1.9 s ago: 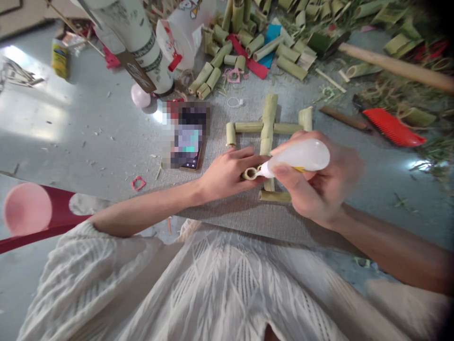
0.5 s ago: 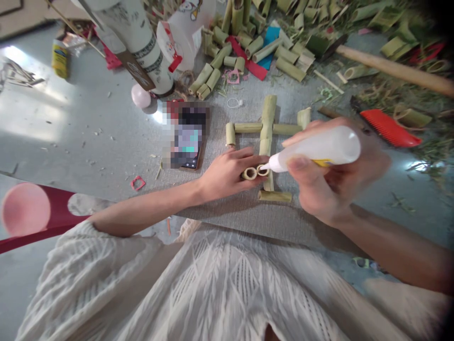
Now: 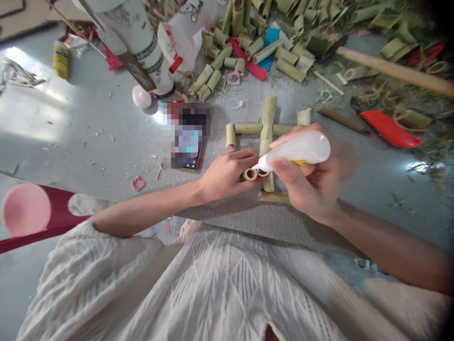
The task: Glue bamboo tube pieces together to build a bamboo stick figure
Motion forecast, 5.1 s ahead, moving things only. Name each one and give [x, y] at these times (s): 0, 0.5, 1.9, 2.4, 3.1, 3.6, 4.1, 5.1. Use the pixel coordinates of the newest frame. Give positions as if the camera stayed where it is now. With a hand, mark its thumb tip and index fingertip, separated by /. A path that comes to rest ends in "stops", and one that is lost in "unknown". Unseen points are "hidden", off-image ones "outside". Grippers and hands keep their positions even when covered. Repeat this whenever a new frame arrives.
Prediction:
white plastic glue bottle: [295, 152] [293, 152] [309, 183] [284, 205] [297, 217] hidden hidden [287, 147]
left hand: [264, 175]/[255, 173] [263, 176]/[259, 172] [259, 177]/[271, 163] [262, 178]/[271, 161] [263, 177]/[271, 162] [264, 176]/[271, 162] [266, 179]/[268, 170] [265, 176]/[257, 176]
right hand: [260, 168]/[274, 159] [263, 163]/[275, 162] [284, 191]/[285, 167] [266, 202]/[277, 188] [275, 213]/[293, 198] unknown

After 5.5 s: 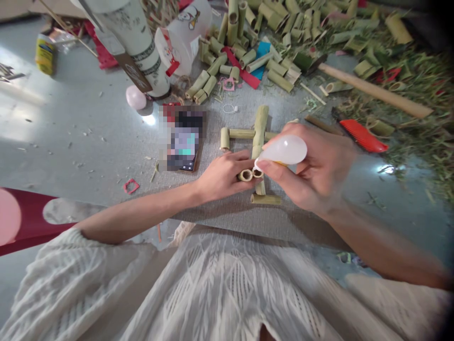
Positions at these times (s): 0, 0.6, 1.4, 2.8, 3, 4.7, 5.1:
white plastic glue bottle: [282, 152] [283, 156] [290, 154] [291, 167] [340, 157] stops
left hand: [260, 177]/[251, 176] [260, 178]/[253, 176] [260, 177]/[254, 179] [260, 179]/[256, 177] [261, 178]/[259, 176] [253, 187]/[256, 164] [239, 185]/[236, 182]
right hand: [253, 167]/[270, 166] [252, 169]/[272, 168] [260, 167]/[280, 168] [264, 176]/[279, 177] [304, 164]/[312, 152] [319, 166]/[335, 153] [283, 197]/[281, 188]

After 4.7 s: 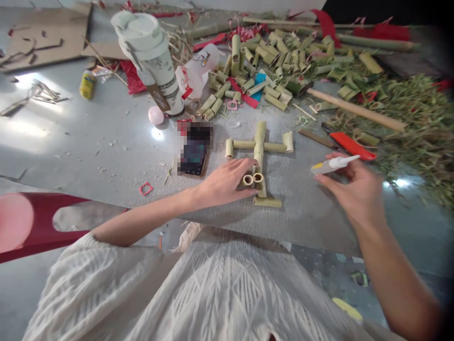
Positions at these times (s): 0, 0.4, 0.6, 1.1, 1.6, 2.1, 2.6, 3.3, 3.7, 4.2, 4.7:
green bamboo tube: [247, 180] [243, 181] [233, 185] [225, 189] [224, 188] [225, 188] [225, 188] [225, 188] [226, 190] stops
green bamboo tube: [258, 177] [256, 177] [255, 181] [247, 183] [244, 185] stops
left hand: [255, 191]/[257, 170] [243, 187]/[240, 185] [235, 189]/[234, 186] [226, 192]/[223, 190] [225, 191]/[223, 190] [226, 191]/[223, 190] [227, 189]/[224, 192] [227, 189]/[223, 193] [231, 193]/[225, 189] [233, 191]/[224, 194] [235, 194]/[225, 191]
right hand: [315, 173]/[328, 161] [281, 198]/[279, 188] [256, 185]/[249, 174] [246, 184]/[243, 183] [246, 186]/[241, 187] [246, 186]/[242, 186] [245, 185]/[242, 187] [243, 187]/[244, 186] [245, 189]/[243, 182] [246, 184]/[246, 186] [247, 183]/[249, 183]

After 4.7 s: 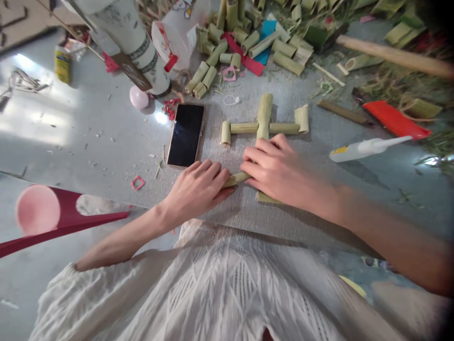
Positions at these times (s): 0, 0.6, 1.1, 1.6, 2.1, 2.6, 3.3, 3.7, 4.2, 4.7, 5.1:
left hand: [233, 187]/[221, 183] [232, 180]/[220, 183] [232, 181]/[221, 184] [234, 180]/[221, 183] [236, 181]/[221, 182] [237, 181]/[222, 183] [236, 180]/[221, 183] [236, 179]/[221, 184] [236, 179]/[221, 184] [238, 182]/[218, 185] [237, 184]/[224, 175]

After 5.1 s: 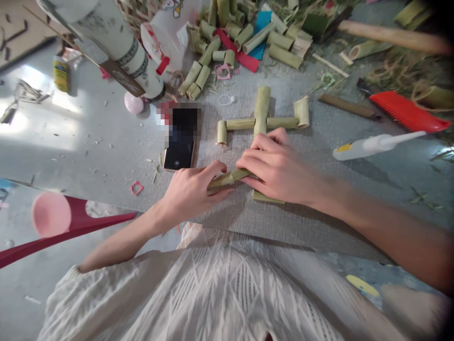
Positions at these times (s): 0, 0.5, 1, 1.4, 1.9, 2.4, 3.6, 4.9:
left hand: [234, 187]/[221, 178] [233, 183]/[213, 187] [234, 184]/[214, 189] [233, 183]/[216, 187] [230, 182]/[218, 183] [233, 180]/[226, 180] [232, 179]/[225, 179] [225, 180]/[220, 182]
right hand: [243, 171]/[242, 172] [240, 174]/[241, 172] [241, 174]/[241, 173] [241, 170]/[241, 171] [244, 169]/[243, 170] [241, 173]/[242, 169] [241, 170]/[240, 173] [246, 170]/[252, 170]

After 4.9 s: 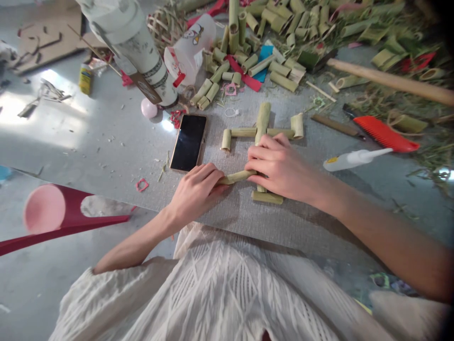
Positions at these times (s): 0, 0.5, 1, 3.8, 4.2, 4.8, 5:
green bamboo tube: [223, 181] [223, 181] [224, 181] [221, 173] [217, 174] [210, 174] [210, 174]
green bamboo tube: [243, 175] [240, 176] [240, 176] [245, 165] [246, 165] hidden hidden
short green bamboo tube: [267, 198] [267, 198] [267, 198] [267, 198] [267, 198] [276, 186] [278, 182]
left hand: [226, 182]/[222, 184] [226, 182]/[223, 184] [227, 182]/[225, 184] [229, 170]/[223, 172] [234, 170]/[231, 178] [261, 185]/[254, 184] [265, 183]/[257, 182]

